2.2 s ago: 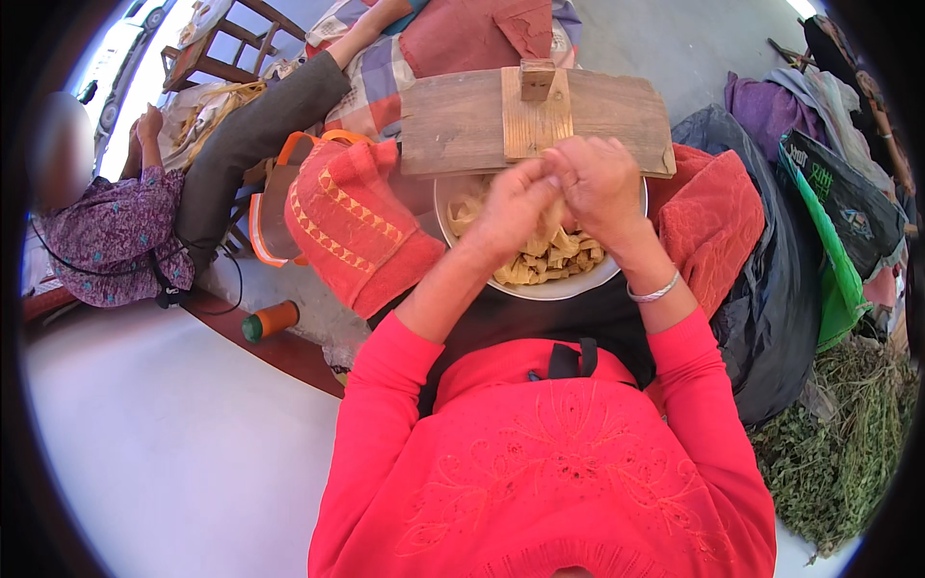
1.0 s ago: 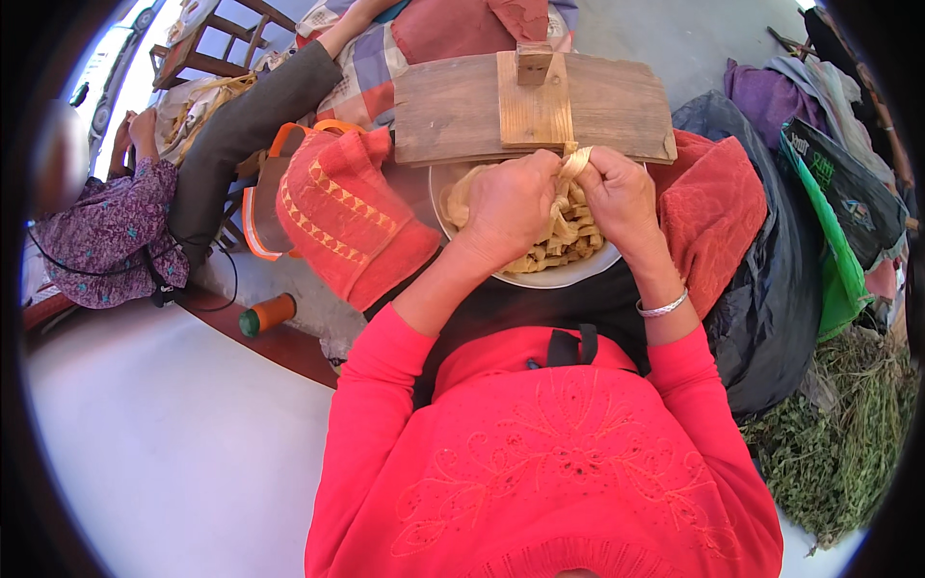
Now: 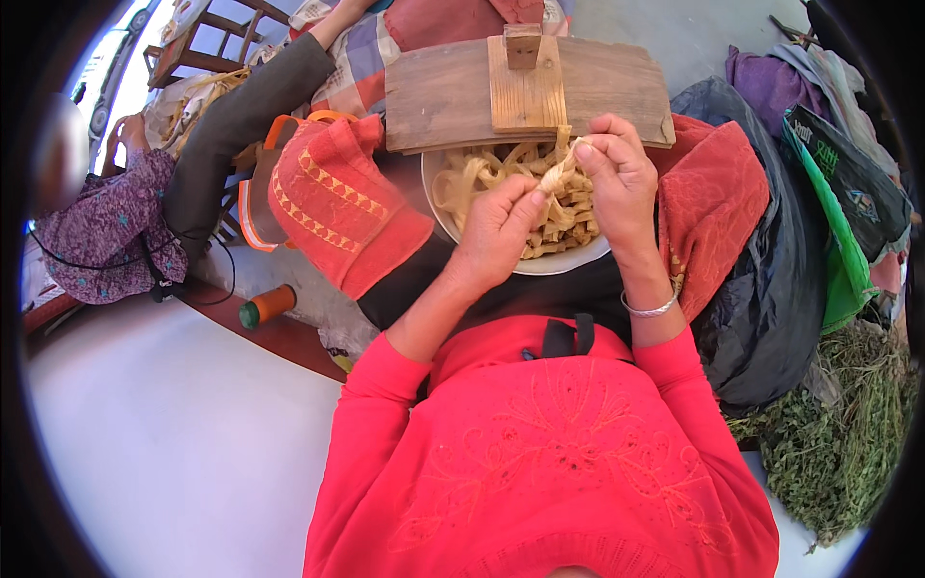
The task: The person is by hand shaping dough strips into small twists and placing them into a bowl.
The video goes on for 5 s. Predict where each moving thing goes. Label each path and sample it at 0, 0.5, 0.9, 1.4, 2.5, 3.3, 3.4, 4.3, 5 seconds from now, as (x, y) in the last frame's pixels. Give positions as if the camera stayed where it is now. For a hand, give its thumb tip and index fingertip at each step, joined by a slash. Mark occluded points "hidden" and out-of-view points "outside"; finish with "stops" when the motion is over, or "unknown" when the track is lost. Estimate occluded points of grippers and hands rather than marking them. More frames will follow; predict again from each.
long pale yellow dough strip: (556, 173) (560, 152) (532, 96) (538, 190) (567, 155) (562, 151) (567, 158) (532, 97) (569, 166)
left hand: (542, 197)/(547, 200) (543, 158)/(538, 148) (507, 96)/(509, 95) (543, 142)/(543, 144) (548, 160)/(553, 148) (550, 153)/(555, 158) (547, 169)/(556, 170) (509, 100)/(511, 98) (556, 175)/(559, 187)
right hand: (585, 145)/(584, 140) (580, 143)/(573, 141) (560, 89)/(557, 92) (541, 132)/(553, 127) (566, 154)/(567, 155) (575, 148)/(572, 141) (583, 141)/(579, 135) (563, 93)/(557, 95) (580, 123)/(584, 121)

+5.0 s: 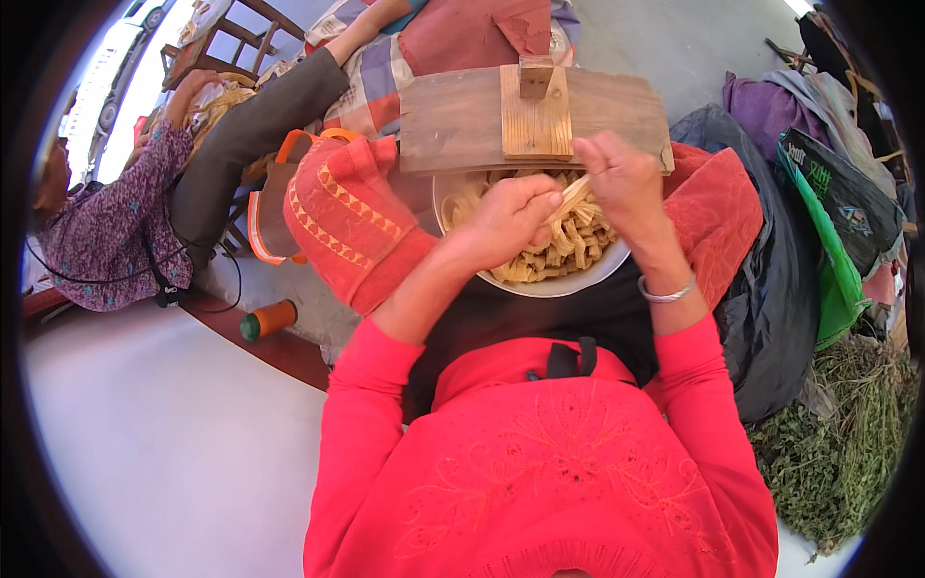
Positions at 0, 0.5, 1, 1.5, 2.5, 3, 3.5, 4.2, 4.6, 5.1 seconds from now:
long pale yellow dough strip: (572, 194) (587, 154) (562, 200) (562, 170) (538, 144) (502, 137) (578, 232) (570, 164) (569, 200) (568, 183)
left hand: (560, 203)/(563, 214) (594, 186)/(603, 161) (544, 208)/(556, 183) (556, 178)/(551, 167) (516, 141)/(520, 142) (496, 128)/(491, 126) (548, 236)/(538, 233) (566, 194)/(575, 190) (557, 215)/(566, 183) (550, 188)/(554, 192)
right hand: (583, 152)/(587, 151) (581, 149)/(568, 124) (557, 195)/(544, 208) (565, 187)/(561, 179) (569, 137)/(563, 138) (568, 136)/(568, 131) (590, 184)/(602, 193) (572, 160)/(565, 147) (564, 195)/(549, 206) (583, 175)/(583, 168)

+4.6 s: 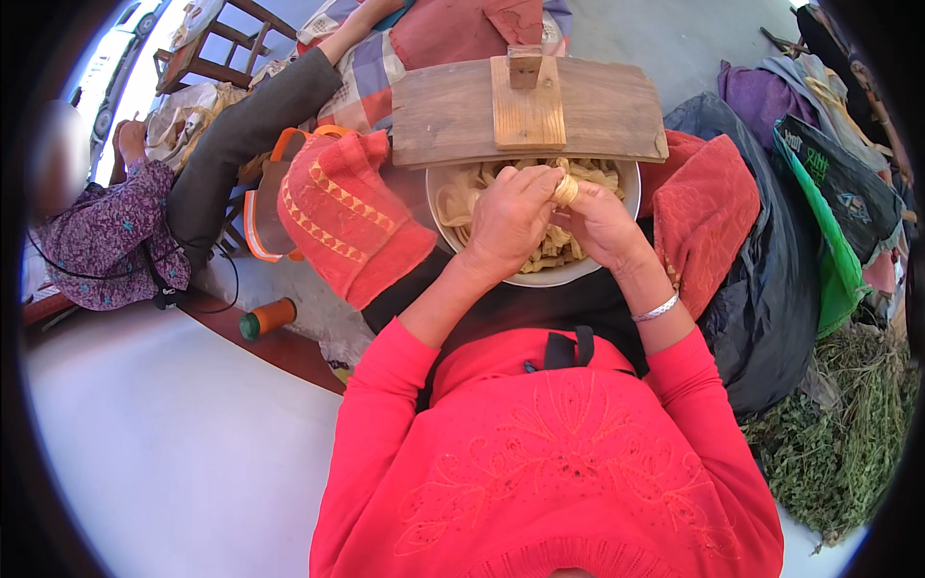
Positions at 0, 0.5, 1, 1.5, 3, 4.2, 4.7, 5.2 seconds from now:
long pale yellow dough strip: (564, 188) (562, 170) (552, 178) (531, 125) (567, 152) (563, 181) (557, 177) (550, 162)
left hand: (551, 202)/(560, 170) (544, 176)/(548, 180) (540, 182)/(540, 175) (508, 125)/(510, 127) (569, 189)/(578, 154) (538, 200)/(540, 209) (542, 178)/(537, 171) (539, 166)/(536, 161)
right hand: (558, 183)/(544, 194) (577, 161)/(577, 155) (560, 167)/(549, 162) (562, 123)/(558, 122) (559, 149)/(548, 124) (591, 162)/(590, 147) (576, 185)/(567, 179) (564, 155)/(554, 153)

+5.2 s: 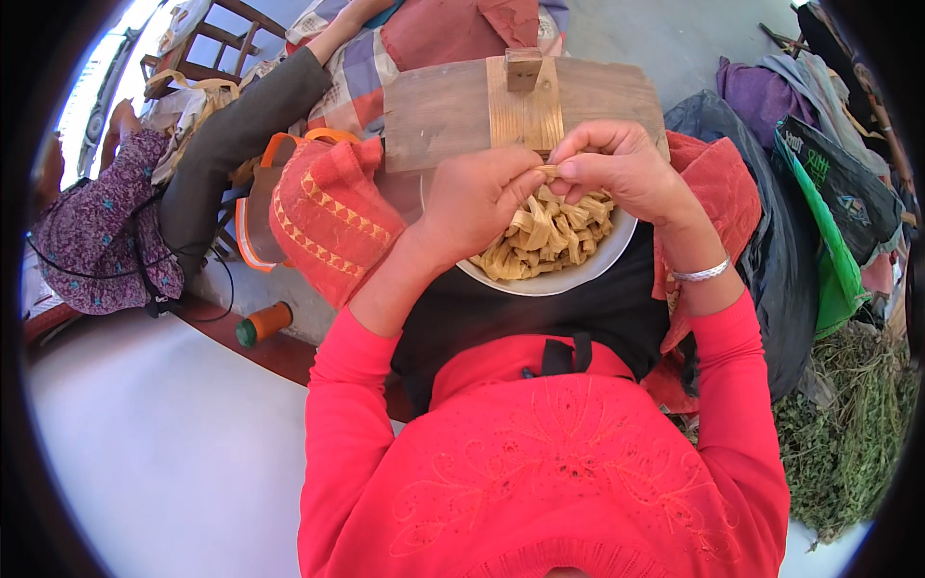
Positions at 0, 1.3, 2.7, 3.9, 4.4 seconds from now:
long pale yellow dough strip: (548, 172) (545, 216) (532, 237) (558, 213) (513, 184)
left hand: (537, 176)/(534, 170) (549, 177)/(553, 189) (528, 249)/(542, 218) (534, 221)/(520, 220) (504, 167)/(526, 171)
right hand: (563, 165)/(552, 162) (538, 162)/(553, 169) (525, 242)/(511, 245) (590, 215)/(607, 215) (545, 255)/(517, 236)

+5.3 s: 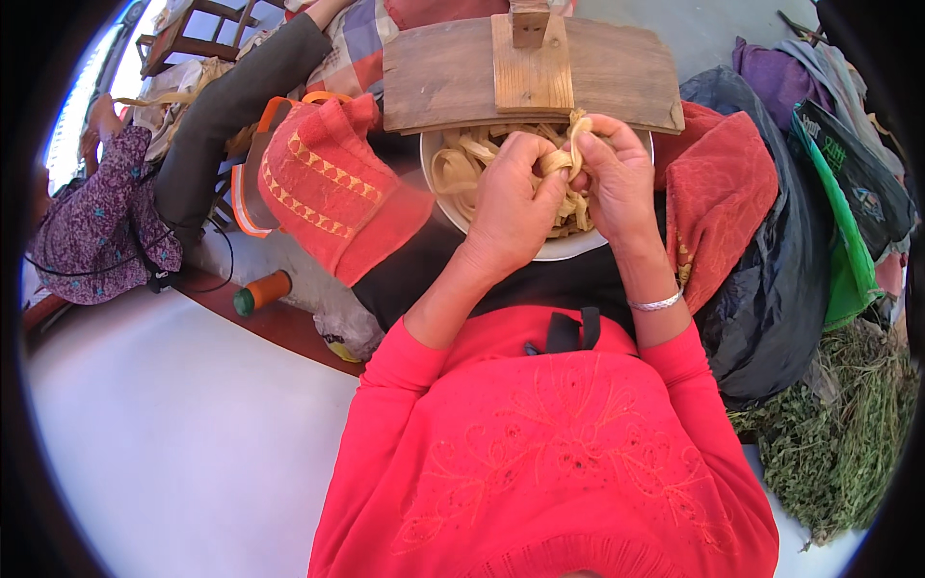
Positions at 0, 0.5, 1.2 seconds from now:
left hand: (558, 171)/(554, 162) (549, 162)/(550, 148) (533, 150)/(533, 134)
right hand: (584, 131)/(578, 121) (557, 163)/(548, 153) (575, 153)/(556, 143)

